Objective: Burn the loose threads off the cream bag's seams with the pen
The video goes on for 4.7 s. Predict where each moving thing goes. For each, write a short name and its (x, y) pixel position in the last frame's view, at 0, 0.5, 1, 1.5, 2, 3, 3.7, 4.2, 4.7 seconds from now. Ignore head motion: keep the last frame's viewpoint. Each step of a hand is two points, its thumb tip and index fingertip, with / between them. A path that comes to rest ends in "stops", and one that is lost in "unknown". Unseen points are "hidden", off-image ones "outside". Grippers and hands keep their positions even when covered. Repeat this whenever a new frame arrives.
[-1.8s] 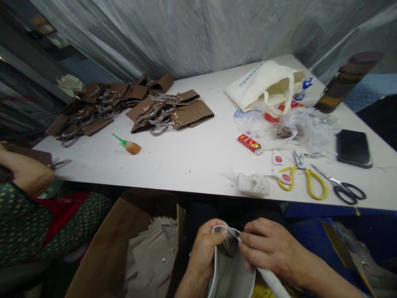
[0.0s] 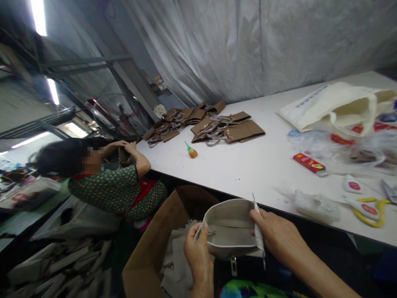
cream leather bag: (231, 228) (231, 230) (222, 263) (245, 268) (252, 255) (294, 246) (300, 248) (305, 258) (307, 263)
white wrapped thread-burning pen: (259, 233) (264, 231) (281, 254) (279, 268) (282, 247) (358, 218) (349, 218) (347, 219) (343, 217)
left hand: (206, 224)/(202, 225) (210, 228)/(204, 226) (171, 242)/(164, 237) (255, 255)/(268, 236) (254, 228)/(258, 227) (290, 226)/(288, 229) (296, 227)/(291, 228) (304, 236)/(300, 236) (305, 240)/(304, 241)
right hand: (264, 227)/(253, 221) (269, 232)/(257, 225) (260, 242)/(267, 241) (264, 249)/(268, 258) (267, 224)/(270, 227) (328, 205)/(324, 206) (322, 204)/(320, 205) (322, 213)/(321, 229) (320, 213)/(321, 233)

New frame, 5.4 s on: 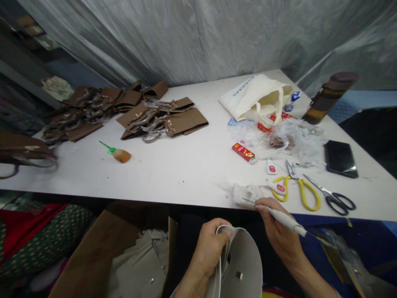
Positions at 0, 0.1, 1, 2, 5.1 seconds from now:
cream leather bag: (237, 265) (235, 263) (228, 264) (223, 266) hidden
white wrapped thread-burning pen: (284, 219) (278, 216) (267, 216) (248, 210) (158, 213)
left hand: (232, 232)/(231, 232) (232, 231)/(228, 231) (223, 229)/(220, 228) (218, 228)/(214, 227) (172, 260)/(182, 251)
right hand: (260, 206)/(256, 208) (257, 204)/(253, 205) (248, 214)/(244, 222) (229, 212)/(227, 221) (134, 224)/(151, 194)

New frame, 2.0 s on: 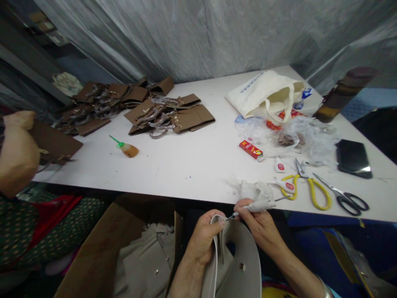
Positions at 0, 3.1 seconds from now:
white wrapped thread-burning pen: (258, 206) (168, 206)
left hand: (228, 222)/(223, 221) (182, 251)/(190, 243)
right hand: (239, 207)/(236, 216) (146, 215)/(160, 187)

